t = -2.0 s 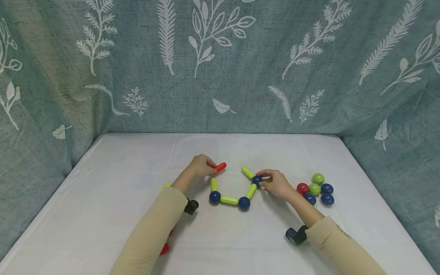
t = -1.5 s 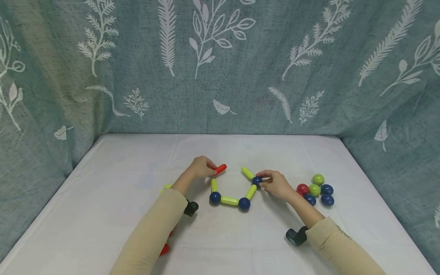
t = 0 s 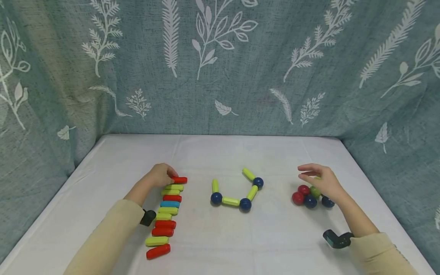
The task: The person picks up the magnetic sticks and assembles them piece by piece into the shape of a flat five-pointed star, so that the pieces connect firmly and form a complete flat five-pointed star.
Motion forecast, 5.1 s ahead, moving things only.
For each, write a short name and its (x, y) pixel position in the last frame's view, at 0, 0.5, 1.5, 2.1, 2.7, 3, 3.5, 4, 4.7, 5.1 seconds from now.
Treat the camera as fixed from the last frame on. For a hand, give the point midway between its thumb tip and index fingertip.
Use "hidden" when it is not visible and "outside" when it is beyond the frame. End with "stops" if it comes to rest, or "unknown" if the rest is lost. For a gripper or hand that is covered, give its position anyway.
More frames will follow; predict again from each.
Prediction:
green magnetic ball: (319, 181) (319, 181) (318, 180) (275, 162) (223, 168) (217, 172) (217, 175) stops
left hand: (168, 179) (182, 174) (209, 193) (210, 196) (209, 197) (210, 196) (210, 196) (211, 197) (196, 182) (176, 173)
right hand: (288, 171) (303, 166) (303, 176) (263, 160) (212, 166) (207, 170) (210, 169) (238, 167) (247, 177) (247, 176)

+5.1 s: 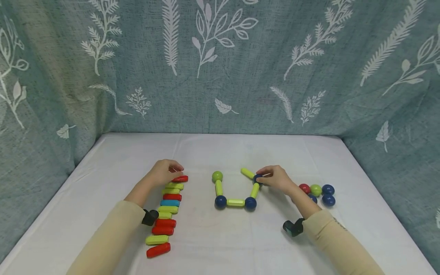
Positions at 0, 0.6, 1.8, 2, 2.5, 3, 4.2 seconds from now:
red magnetic stick: (180, 180) (180, 178) (230, 168) stops
left hand: (176, 171) (171, 176) (218, 170) (218, 171) (215, 172) stops
right hand: (247, 175) (248, 174) (248, 175) (248, 174) (249, 174) (266, 172) (315, 184)

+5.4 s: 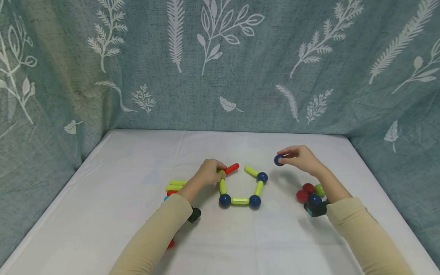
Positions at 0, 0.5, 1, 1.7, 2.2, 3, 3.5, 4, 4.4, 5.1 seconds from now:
magnetic stick and ball assembly: (259, 189) (259, 189) (259, 188) (259, 189) (259, 189) (257, 187) (257, 181) stops
red magnetic stick: (232, 169) (232, 169) (232, 169) (231, 169) (231, 170) (227, 172) (223, 176) (221, 178) stops
green magnetic ball: (221, 175) (221, 175) (221, 175) (221, 175) (221, 175) (217, 180) (215, 187) (215, 191) stops
dark blue magnetic ball: (279, 160) (246, 161) (242, 162) (241, 162) (241, 164) (236, 165) (228, 167) stops
left hand: (217, 170) (217, 170) (217, 170) (217, 171) (217, 171) (212, 176) (210, 183) (209, 186) (185, 175) (171, 180)
right hand: (268, 156) (236, 157) (234, 162) (240, 165) (245, 166) (246, 198) (252, 191) stops

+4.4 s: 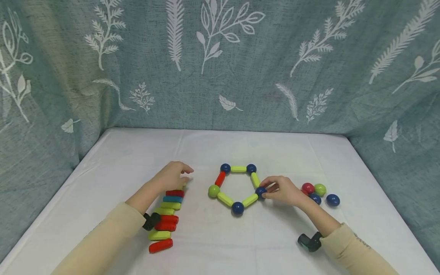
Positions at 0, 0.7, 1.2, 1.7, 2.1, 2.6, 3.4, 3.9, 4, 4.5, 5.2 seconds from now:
magnetic stick and ball assembly: (255, 180) (256, 180) (255, 180) (255, 180) (256, 180) (255, 180) (251, 172) (242, 171) stops
red magnetic stick: (220, 179) (220, 179) (220, 179) (221, 179) (221, 179) (221, 179) (223, 191) (225, 199) (226, 201) (229, 204) (229, 203)
green magnetic ball: (214, 191) (214, 191) (214, 191) (216, 190) (217, 189) (215, 191) (227, 204) (234, 211) (236, 212) (241, 214) (241, 214)
dark blue magnetic ball: (225, 169) (225, 168) (226, 169) (226, 169) (226, 169) (227, 169) (220, 178) (217, 187) (217, 189) (218, 194) (217, 194)
lime green magnetic stick: (177, 182) (179, 183) (203, 159) (232, 152) (234, 159) (234, 159) (221, 165) (211, 171) (209, 173) (212, 182) (210, 182)
left hand: (184, 174) (170, 180) (192, 159) (221, 154) (224, 159) (217, 164) (212, 176) (208, 187) (208, 188) (202, 188) (170, 185)

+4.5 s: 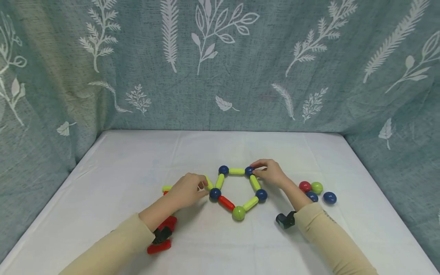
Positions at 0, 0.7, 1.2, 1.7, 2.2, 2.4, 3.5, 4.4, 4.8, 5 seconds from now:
magnetic stick and ball assembly: (236, 172) (236, 172) (236, 172) (236, 172) (237, 172) (237, 172) (240, 173) (252, 185) stops
red magnetic stick: (227, 204) (227, 204) (227, 204) (227, 203) (227, 204) (227, 204) (223, 202) (216, 187) stops
green magnetic ball: (239, 214) (238, 214) (239, 214) (238, 214) (238, 214) (238, 214) (232, 215) (211, 200) stops
dark blue magnetic ball: (215, 195) (215, 194) (215, 195) (215, 195) (215, 195) (215, 195) (214, 191) (220, 175) stops
lime green magnetic stick: (209, 183) (207, 182) (208, 182) (208, 183) (208, 182) (207, 182) (208, 174) (227, 165) stops
lime green magnetic stick: (168, 189) (173, 188) (183, 175) (209, 171) (213, 172) (213, 172) (215, 169) (239, 163) stops
left hand: (199, 189) (167, 186) (177, 173) (202, 168) (205, 166) (201, 166) (205, 190) (211, 173) (214, 177) (211, 190)
right hand: (243, 168) (242, 169) (243, 169) (242, 169) (243, 169) (243, 169) (244, 172) (250, 193) (255, 192) (271, 187)

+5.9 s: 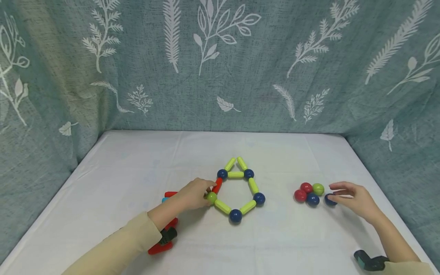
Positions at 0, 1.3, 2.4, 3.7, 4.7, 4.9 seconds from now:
dark blue magnetic ball: (331, 199) (276, 163) (235, 152) (235, 153) (234, 154) (226, 155)
left hand: (206, 193) (207, 193) (207, 193) (207, 193) (206, 198) (207, 204)
right hand: (317, 189) (264, 160) (225, 151) (230, 153) (251, 195) (250, 192)

